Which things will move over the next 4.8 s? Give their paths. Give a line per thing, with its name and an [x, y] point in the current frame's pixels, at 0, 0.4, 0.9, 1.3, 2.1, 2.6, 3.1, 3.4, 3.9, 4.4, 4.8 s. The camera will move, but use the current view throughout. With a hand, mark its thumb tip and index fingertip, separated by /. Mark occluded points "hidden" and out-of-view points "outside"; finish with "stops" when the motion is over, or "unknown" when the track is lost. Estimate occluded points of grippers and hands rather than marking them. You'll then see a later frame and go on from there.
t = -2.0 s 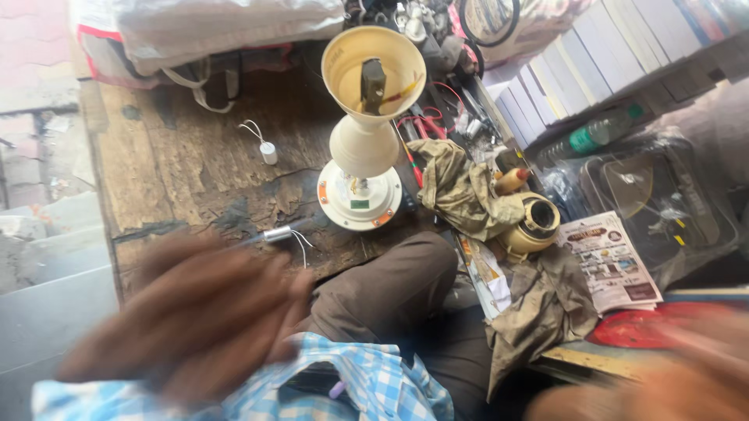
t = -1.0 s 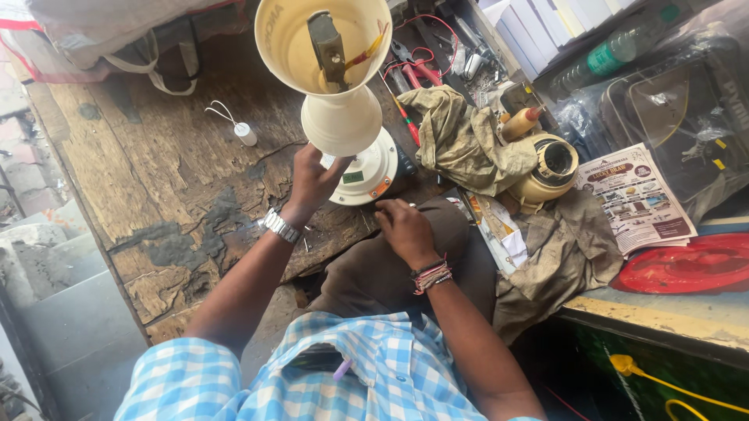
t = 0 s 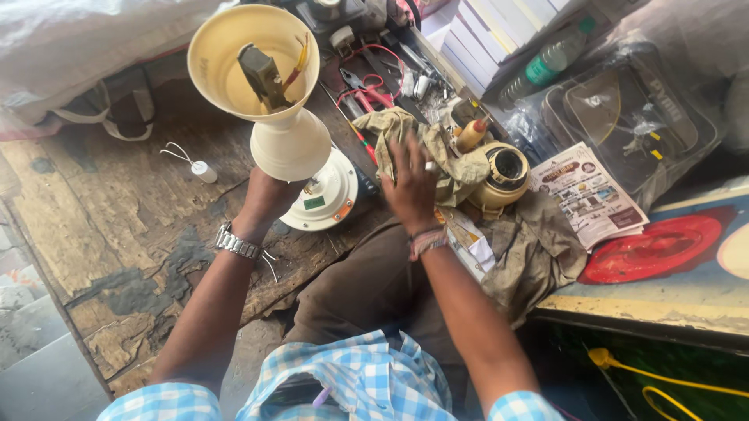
cream ceiling fan motor with downrod and canopies: [289, 136] [289, 136] [287, 127] [288, 129] [293, 145] [296, 105] [292, 119] [302, 121] [301, 127] [293, 126] [287, 154]
olive-khaki rag: [427, 152] [416, 148] [406, 165] [385, 223] [374, 208] [374, 208] [378, 215] [334, 263] [163, 328] [198, 283] [181, 282]
left hand: [309, 172]/[308, 156] [308, 176]/[306, 162] [314, 157]/[311, 140] [316, 156]/[311, 141] [311, 181]/[310, 166] [313, 160]/[314, 149] [311, 165]/[312, 149] [319, 164]/[323, 144] [322, 165]/[329, 149] [313, 173]/[314, 155] [256, 282]/[249, 240]
right hand: [381, 175]/[392, 140] [422, 155]/[417, 142] [390, 188]/[395, 171] [337, 274]/[354, 263] [427, 265]/[442, 272] [378, 127]/[386, 118] [366, 240]/[362, 226] [315, 291]/[305, 288] [205, 316]/[182, 297] [366, 170]/[362, 155] [375, 131]/[385, 117]

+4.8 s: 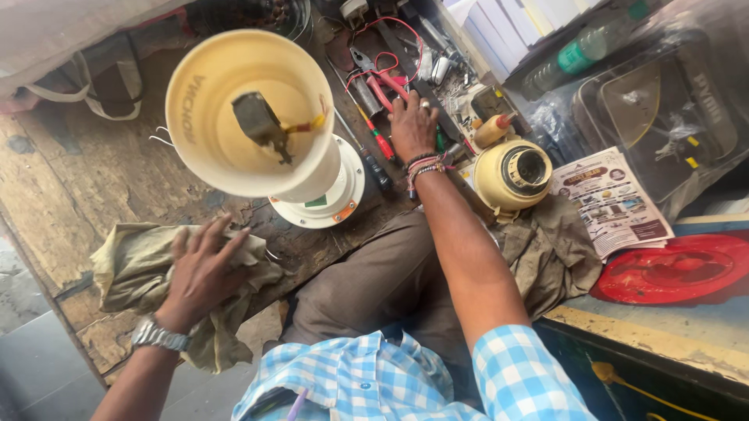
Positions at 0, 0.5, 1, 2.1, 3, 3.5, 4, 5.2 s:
cream ceiling fan motor with downrod and canopies: [287, 152] [287, 152] [297, 129] [290, 129] [319, 88] stops
olive-khaki rag: [176, 278] [141, 283] [133, 288] stops
red-handled pliers: [378, 82] [415, 138] [383, 169] [419, 130] [348, 224] [343, 217] [342, 212] [346, 219]
left hand: [255, 272]/[248, 230] [225, 239]/[220, 212] [317, 167]/[318, 145] [318, 164]/[320, 143] [335, 136]/[331, 128] stops
right hand: [386, 113]/[397, 99] [425, 174]/[415, 174] [379, 198]/[376, 195] [397, 130]/[411, 139] [360, 232]/[337, 225] [363, 224]/[334, 223] [365, 216]/[339, 217] [352, 229]/[334, 227]

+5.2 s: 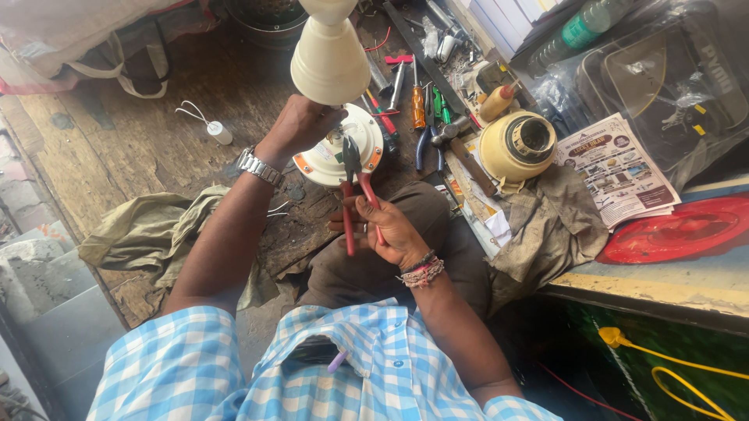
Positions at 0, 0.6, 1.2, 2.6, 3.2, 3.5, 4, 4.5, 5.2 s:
cream ceiling fan motor with downrod and canopies: [330, 64] [330, 63] [330, 63] [331, 81] [323, 81] [322, 82] [324, 81] [320, 82] [326, 95]
left hand: [344, 116]/[341, 104] [343, 116]/[341, 104] [343, 116]/[342, 105] [339, 142]/[337, 132] [334, 143]/[335, 132] [335, 142]/[334, 132] [337, 141]/[336, 131] [326, 142]/[324, 139] [322, 133]/[324, 127]

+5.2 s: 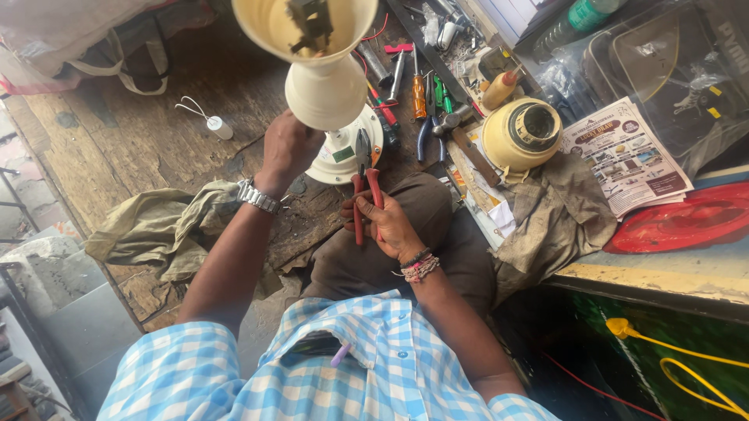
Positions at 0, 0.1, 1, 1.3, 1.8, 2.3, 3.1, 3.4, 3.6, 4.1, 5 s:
red-handled pliers: [365, 178] [364, 177] [367, 178] [367, 180] [360, 181] [360, 175] [356, 176] [354, 178] [358, 177] [365, 174] [384, 169]
left hand: [322, 125]/[324, 119] [324, 125]/[328, 119] [256, 129]/[255, 128] [258, 136]/[253, 133] [343, 120]/[342, 105] [338, 122]/[336, 103] [337, 122]/[336, 103] [336, 124]/[333, 102] [334, 123]/[330, 101] [336, 125]/[332, 103] [336, 132]/[333, 118]
right hand: [362, 200]/[357, 198] [362, 199]/[356, 197] [365, 199]/[359, 197] [365, 203]/[354, 201] [369, 211]/[355, 199] [373, 195]/[356, 188] [374, 194]/[350, 189] [377, 195]/[348, 196] [380, 196]/[351, 194] [371, 193]/[361, 183] [384, 192]/[377, 186]

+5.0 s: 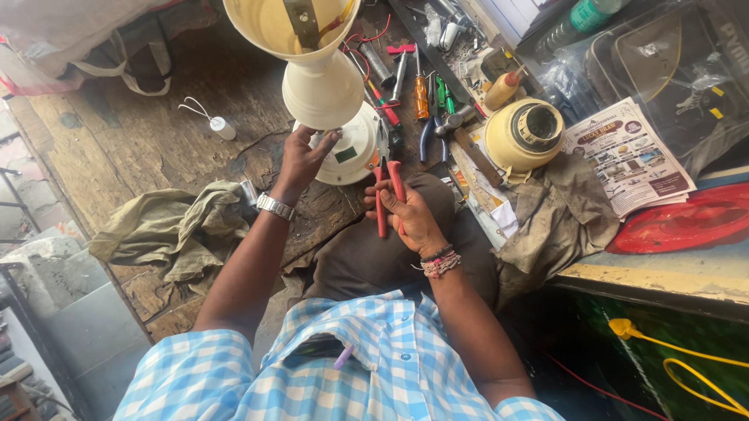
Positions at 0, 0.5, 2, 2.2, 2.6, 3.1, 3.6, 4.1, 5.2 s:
red-handled pliers: [386, 170] [385, 169] [369, 178] [368, 182] [354, 186] [363, 177] [360, 183] [372, 169] [368, 173]
left hand: [339, 132]/[335, 118] [340, 130]/[340, 111] [346, 127]/[338, 104] [345, 125]/[338, 103] [345, 123]/[338, 102] [345, 125]/[338, 106] [345, 123]/[339, 101] [345, 125]/[341, 106] [347, 128]/[342, 107]
right hand: [386, 193]/[379, 186] [384, 194]/[377, 185] [363, 216]/[374, 191] [370, 218]/[378, 187] [381, 205]/[357, 202] [379, 199]/[367, 192] [376, 212]/[364, 199] [387, 205]/[388, 184] [378, 218]/[369, 189]

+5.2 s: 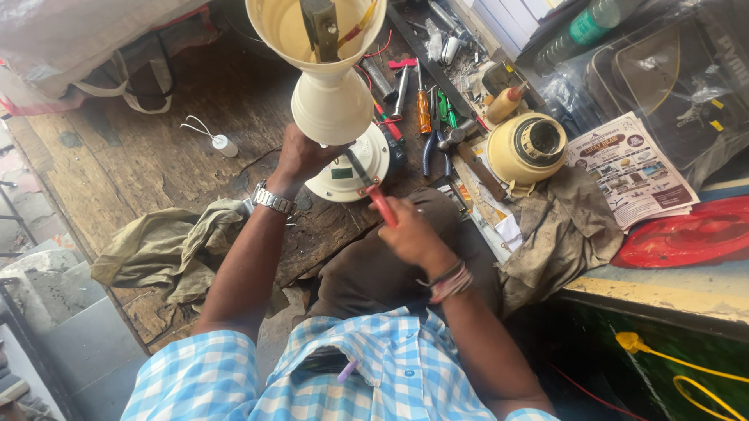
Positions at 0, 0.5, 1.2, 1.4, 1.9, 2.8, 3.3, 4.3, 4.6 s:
cream ceiling fan motor with downrod and canopies: [332, 103] [339, 117] [341, 123] [340, 116] [344, 103] [336, 103] stops
red-handled pliers: [371, 188] [420, 208] [421, 148] stops
left hand: [350, 143]/[344, 122] [350, 153]/[347, 130] [348, 159]/[346, 135] [351, 153]/[347, 133] [354, 144]/[351, 129] stops
right hand: [382, 233]/[372, 203] [421, 242]/[422, 223] [389, 170]/[395, 160] [352, 165]/[360, 162] [352, 158]/[362, 153] [352, 156]/[355, 150] [353, 157]/[356, 153] [355, 163]/[356, 156] [356, 159]/[357, 149]

